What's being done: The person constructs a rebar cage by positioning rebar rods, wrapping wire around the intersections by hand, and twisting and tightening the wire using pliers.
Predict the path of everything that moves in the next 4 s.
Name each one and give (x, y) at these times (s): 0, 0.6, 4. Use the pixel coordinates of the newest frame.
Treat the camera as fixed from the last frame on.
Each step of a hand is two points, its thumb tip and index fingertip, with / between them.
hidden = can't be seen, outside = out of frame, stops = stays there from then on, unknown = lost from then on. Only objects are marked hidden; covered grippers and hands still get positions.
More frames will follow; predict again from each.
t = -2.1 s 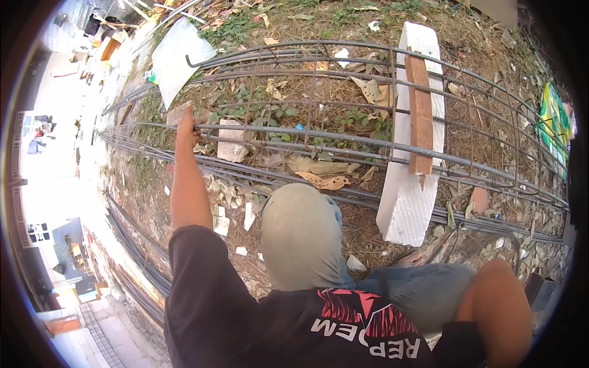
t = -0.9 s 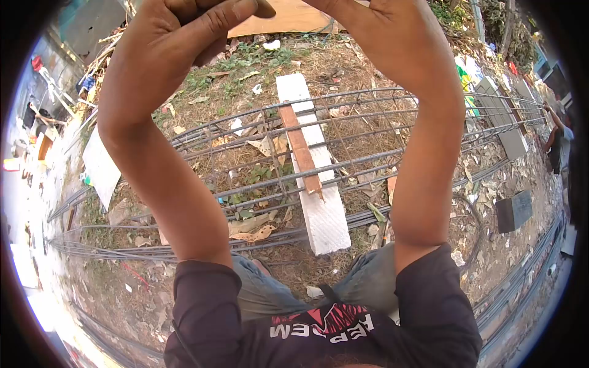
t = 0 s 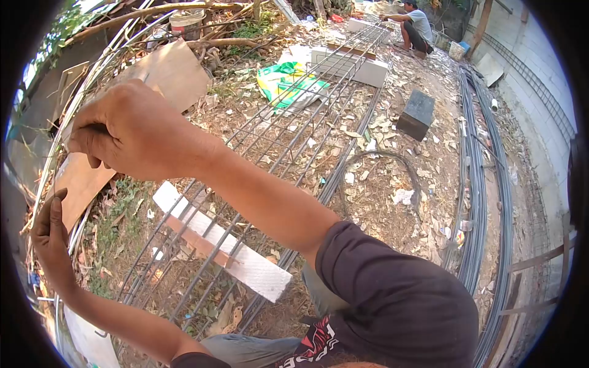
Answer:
thin tie wire: (56, 166) (70, 140) hidden
right hand: (80, 146)/(87, 152) (106, 72)/(109, 97) unknown

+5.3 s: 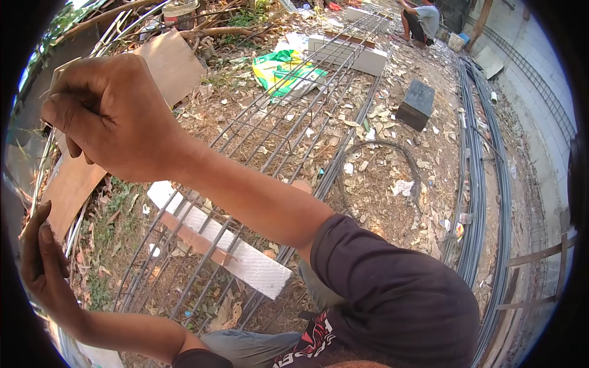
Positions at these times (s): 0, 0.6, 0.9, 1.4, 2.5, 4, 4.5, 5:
thin tie wire: (48, 161) (47, 162) (47, 161) (47, 163) (39, 171) hidden hidden hidden
right hand: (57, 111)/(67, 130) (57, 110)/(70, 131) (59, 112)/(76, 132) (57, 112)/(75, 138) (46, 122)/(69, 146) unknown

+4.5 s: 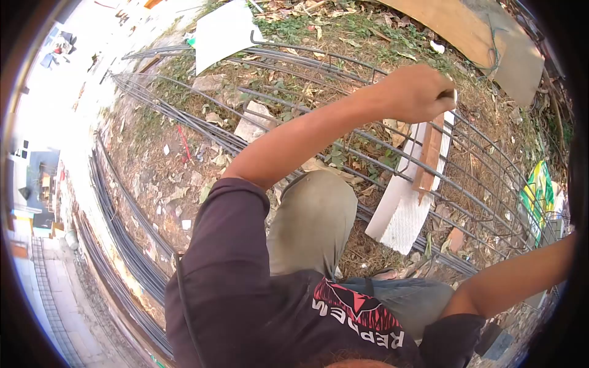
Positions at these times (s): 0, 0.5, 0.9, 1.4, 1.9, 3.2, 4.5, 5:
long rebar rod with hooked end: (419, 164) (419, 164) (418, 167) (415, 173) (411, 176) (414, 172) (416, 178) (412, 177)

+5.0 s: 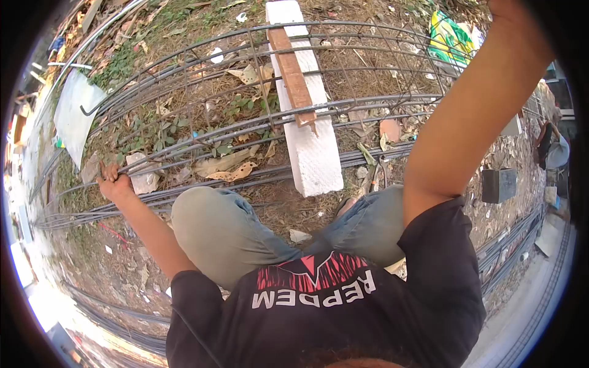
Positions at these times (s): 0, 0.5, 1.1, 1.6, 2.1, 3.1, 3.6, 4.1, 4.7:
thin tie wire: hidden hidden (466, 20) (482, 30) (484, 32) (479, 27) (475, 29) hidden hidden
metal pliers: (380, 173) (380, 173) (380, 173) (380, 173) (380, 173) (380, 173) (380, 173) (380, 173) (375, 184)
long rebar rod with hooked end: (299, 110) (290, 108) (280, 105) (286, 105) (287, 104) (288, 105) (286, 106) (268, 105) (249, 104)

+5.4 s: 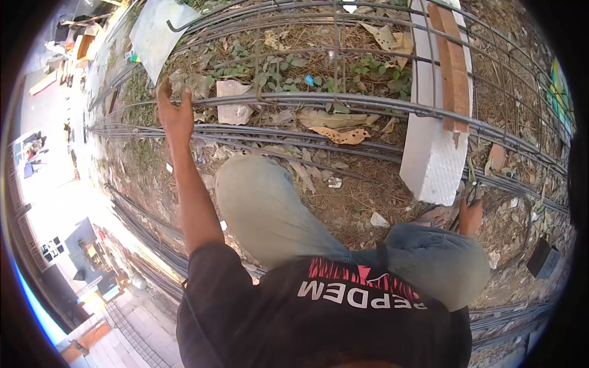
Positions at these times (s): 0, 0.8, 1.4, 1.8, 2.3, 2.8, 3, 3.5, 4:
thin tie wire: hidden hidden (264, 114) (263, 118) (250, 123) (251, 123) (253, 113) (255, 106) (262, 104)
metal pliers: (472, 191) (330, 186) (322, 164) (323, 180) (317, 182) stops
long rebar rod with hooked end: (437, 112) (461, 113) (464, 92) (453, 87) (448, 90) (453, 93) (453, 92) (450, 89) (452, 86)
left hand: (182, 90)/(170, 80) (262, 105)/(253, 96) (260, 96)/(254, 100) (257, 92)/(254, 99) (258, 97)/(254, 97) (258, 104)/(248, 100) (259, 106)/(248, 97) (255, 100)/(247, 102) (261, 97)/(252, 101)
right hand: (464, 201)/(477, 203) (334, 200)/(353, 186) (322, 169)/(331, 166) (328, 164)/(338, 163) (293, 147)/(291, 143) (254, 127)/(261, 146) (255, 113)/(258, 125) (256, 114)/(253, 108) (259, 114)/(260, 112)

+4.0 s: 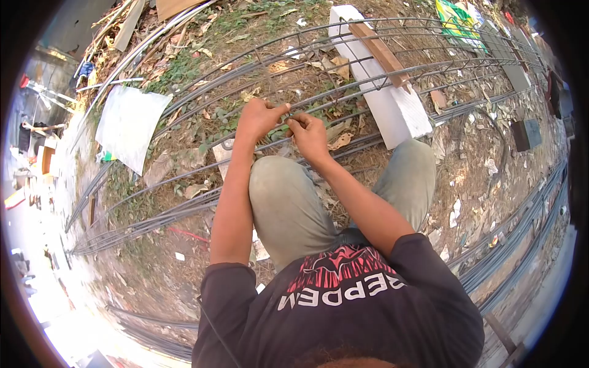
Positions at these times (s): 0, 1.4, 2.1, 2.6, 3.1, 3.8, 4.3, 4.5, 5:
thin tie wire: (288, 115) (287, 113) (287, 113) (285, 111) (285, 106) (283, 103) (286, 105) (288, 103) (292, 111)
left hand: (288, 108)/(276, 120) (284, 106)/(280, 110) (278, 110)/(274, 108) (278, 108)/(274, 105) (275, 106)/(273, 105) (287, 113)/(278, 107) stops
right hand: (290, 121)/(287, 123) (296, 121)/(299, 120) (306, 120)/(305, 120) (302, 118)/(301, 116) (300, 118)/(298, 114) (289, 101)/(290, 93) (293, 98)/(295, 94) (294, 102)/(298, 103) (307, 134)/(307, 104)

